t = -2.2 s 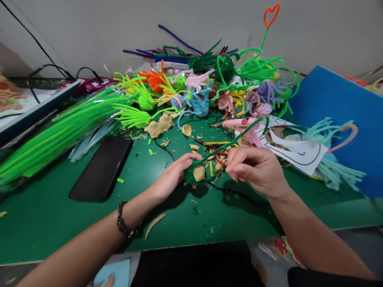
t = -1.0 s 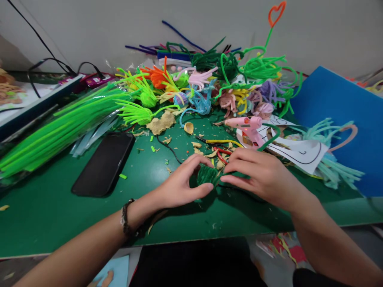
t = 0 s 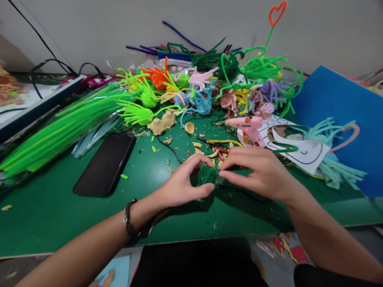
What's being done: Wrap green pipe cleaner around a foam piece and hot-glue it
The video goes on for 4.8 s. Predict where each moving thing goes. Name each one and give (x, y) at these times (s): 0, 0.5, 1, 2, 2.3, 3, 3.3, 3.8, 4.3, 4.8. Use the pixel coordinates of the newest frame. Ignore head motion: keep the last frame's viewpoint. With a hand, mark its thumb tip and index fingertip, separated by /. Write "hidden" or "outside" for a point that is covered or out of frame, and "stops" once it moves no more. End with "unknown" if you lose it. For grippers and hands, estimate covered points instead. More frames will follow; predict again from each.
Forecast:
foam piece wrapped in dark green pipe cleaner: (208, 176) (208, 176) (206, 176) (207, 188) (208, 190) (205, 191) (203, 198) (198, 191) (197, 167) (194, 152)
pink hot glue gun: (248, 125) (248, 125) (248, 125) (248, 125) (248, 125) (248, 125) (248, 125) (248, 125) (248, 125) (276, 115)
left hand: (213, 184)/(214, 170) (206, 183)/(215, 159) (202, 180)/(213, 159) (203, 181)/(220, 169) (202, 186)/(221, 172) unknown
right hand: (220, 173)/(224, 175) (215, 169)/(221, 172) (215, 171)/(216, 172) (216, 171)/(213, 172) (212, 172)/(210, 171) (200, 171)/(197, 167) (179, 163)/(183, 162) (206, 124)/(198, 124) (256, 131)/(271, 121) (267, 129)/(265, 126)

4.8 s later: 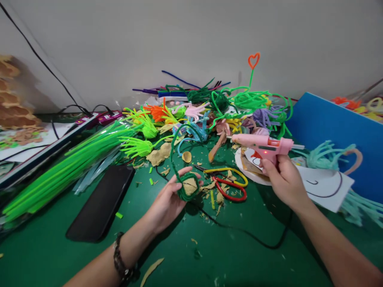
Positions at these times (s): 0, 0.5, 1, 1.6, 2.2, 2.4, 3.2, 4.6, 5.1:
foam piece wrapped in dark green pipe cleaner: (189, 187) (201, 206) (213, 197) (196, 153) (237, 92) stops
pink hot glue gun: (267, 146) (253, 157) (259, 155) (286, 145) (265, 149) (263, 151) (267, 151) hidden hidden
brown cardboard strip: (217, 147) (205, 164) hidden hidden (193, 146) (151, 154) hidden (135, 202) (135, 202)
left hand: (186, 184)/(191, 170) (195, 205)/(212, 186) (206, 205)/(225, 181) (193, 154)/(199, 139) (192, 121)/(206, 118) (182, 108)/(184, 109) (206, 179)/(236, 129) unknown
right hand: (261, 160)/(259, 155) (257, 167)/(255, 175) (263, 165)/(259, 175) (284, 154)/(276, 161) (263, 157)/(260, 166) (259, 158)/(262, 166) (266, 158)/(259, 167) unknown

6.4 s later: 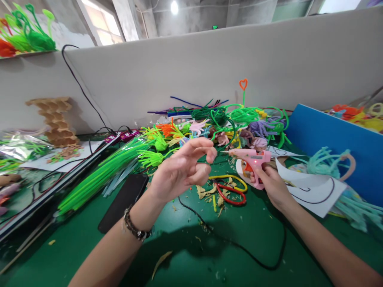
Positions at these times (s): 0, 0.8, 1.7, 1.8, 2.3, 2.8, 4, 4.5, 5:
pink hot glue gun: (254, 158) (254, 158) (251, 159) (250, 159) (255, 156) (267, 152) (262, 154) stops
brown cardboard strip: (149, 202) (149, 202) (149, 202) (149, 202) (149, 204) (210, 150) (212, 154) stops
left hand: (196, 165)/(214, 149) (204, 165)/(206, 148) unknown
right hand: (250, 164)/(253, 171) (249, 164)/(254, 172) (247, 167)/(250, 173) (247, 167)/(250, 173) (252, 163)/(255, 171) (266, 159)/(265, 166) (258, 161)/(262, 166) stops

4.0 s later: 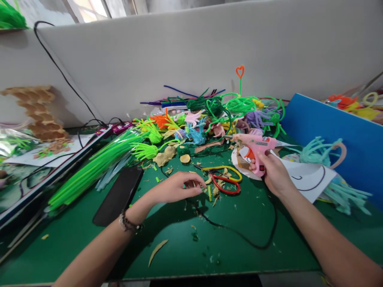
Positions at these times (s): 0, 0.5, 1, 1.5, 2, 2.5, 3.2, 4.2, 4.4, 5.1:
foam piece wrapped in dark green pipe cleaner: (215, 107) (215, 107) (215, 107) (195, 146) (193, 150) (198, 150) (194, 150) (186, 148) (186, 148) (181, 143)
pink hot glue gun: (257, 144) (258, 145) (254, 144) (267, 139) (256, 119) (254, 119) (248, 121) (249, 116) (249, 116) (245, 119)
left hand: (203, 191)/(205, 191) (189, 152)/(183, 146) (177, 133)/(179, 135) (188, 139)/(200, 138) (184, 134)/(200, 130) (182, 138)/(202, 133) (181, 135)/(198, 132) (175, 132)/(191, 130) (175, 132)/(191, 130) (173, 131)/(187, 131)
right hand: (254, 151)/(257, 156) (254, 151)/(255, 157) (253, 152)/(254, 156) (246, 154)/(261, 156) (244, 140)/(260, 149) (245, 142)/(260, 150) (245, 141)/(253, 147) (238, 137)/(251, 146) (246, 139)/(251, 144) (247, 139)/(255, 146)

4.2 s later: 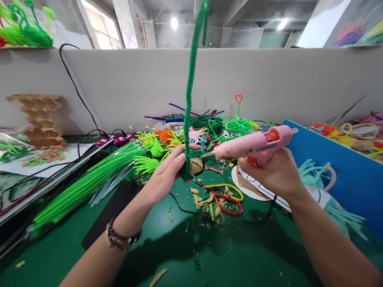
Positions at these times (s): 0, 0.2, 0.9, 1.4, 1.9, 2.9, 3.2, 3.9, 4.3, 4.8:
foam piece wrapped in dark green pipe cleaner: (193, 165) (192, 165) (188, 160) (189, 161) (190, 160) (194, 161) (190, 158) (155, 140) (180, 153) (199, 168)
pink hot glue gun: (257, 144) (257, 144) (255, 146) (254, 148) (254, 149) (263, 149) (264, 143) (226, 161) (224, 168) (227, 169)
left hand: (189, 152)/(200, 149) (188, 152)/(200, 149) (185, 150)/(197, 150) (186, 150)/(199, 150) (183, 149)/(198, 150) (186, 150)/(200, 159) (185, 147)/(195, 155) (146, 134)/(156, 137) (174, 146)/(184, 151) (196, 157)/(206, 166)
right hand: (243, 159)/(254, 167) (250, 161)/(255, 165) (251, 161)/(258, 168) (244, 162)/(250, 167) (250, 163)/(260, 171) (250, 154)/(256, 154) (248, 151)/(261, 158) (226, 170)/(232, 171) (227, 176)/(221, 171) (234, 163)/(232, 138)

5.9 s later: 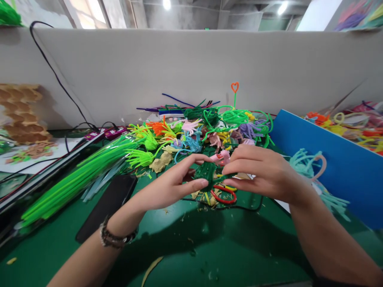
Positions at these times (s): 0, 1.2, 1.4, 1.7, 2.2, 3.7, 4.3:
foam piece wrapped in dark green pipe cleaner: (205, 175) (208, 180) (207, 180) (208, 181) (209, 181) (190, 166) (200, 167)
left hand: (209, 180)/(215, 163) (212, 196)/(218, 172) (209, 194)/(213, 170) (210, 198)/(215, 173) (208, 195)/(214, 173) (194, 156)/(200, 159) (202, 167)/(207, 158)
right hand: (227, 180)/(224, 177) (224, 182)/(227, 179) (230, 176)/(229, 175) (228, 176)/(232, 178) (226, 174)/(229, 176) (239, 141)/(223, 131) (217, 169)/(216, 168)

